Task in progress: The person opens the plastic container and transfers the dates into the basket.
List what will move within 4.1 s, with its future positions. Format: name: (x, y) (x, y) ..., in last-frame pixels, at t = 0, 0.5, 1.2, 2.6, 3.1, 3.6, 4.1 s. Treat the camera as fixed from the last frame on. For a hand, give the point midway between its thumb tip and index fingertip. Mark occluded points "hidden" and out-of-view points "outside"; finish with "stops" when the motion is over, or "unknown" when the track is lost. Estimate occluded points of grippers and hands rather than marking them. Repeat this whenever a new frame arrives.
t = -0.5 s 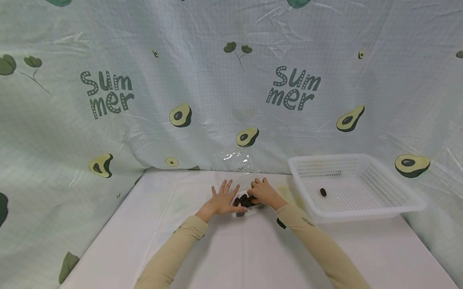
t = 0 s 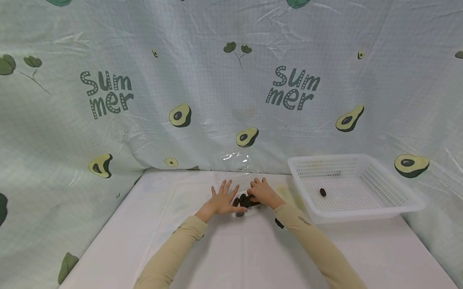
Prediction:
dark brown date: (251, 197) (250, 197) (249, 192) (274, 173) (296, 168) (320, 160) (329, 157)
right hand: (248, 198) (247, 195) (248, 192) (272, 174) (295, 169) (319, 162) (329, 159)

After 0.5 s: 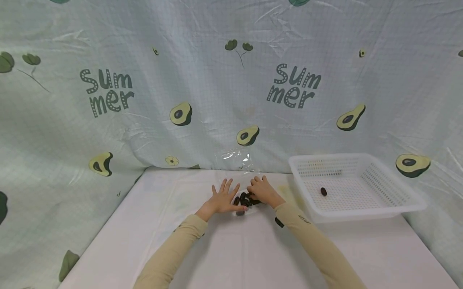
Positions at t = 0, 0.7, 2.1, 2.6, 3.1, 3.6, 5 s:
dark brown date: (250, 196) (250, 191) (274, 172) (297, 167) (321, 159) (330, 156) (330, 182)
right hand: (248, 194) (248, 191) (272, 173) (296, 168) (320, 161) (330, 158) (330, 165)

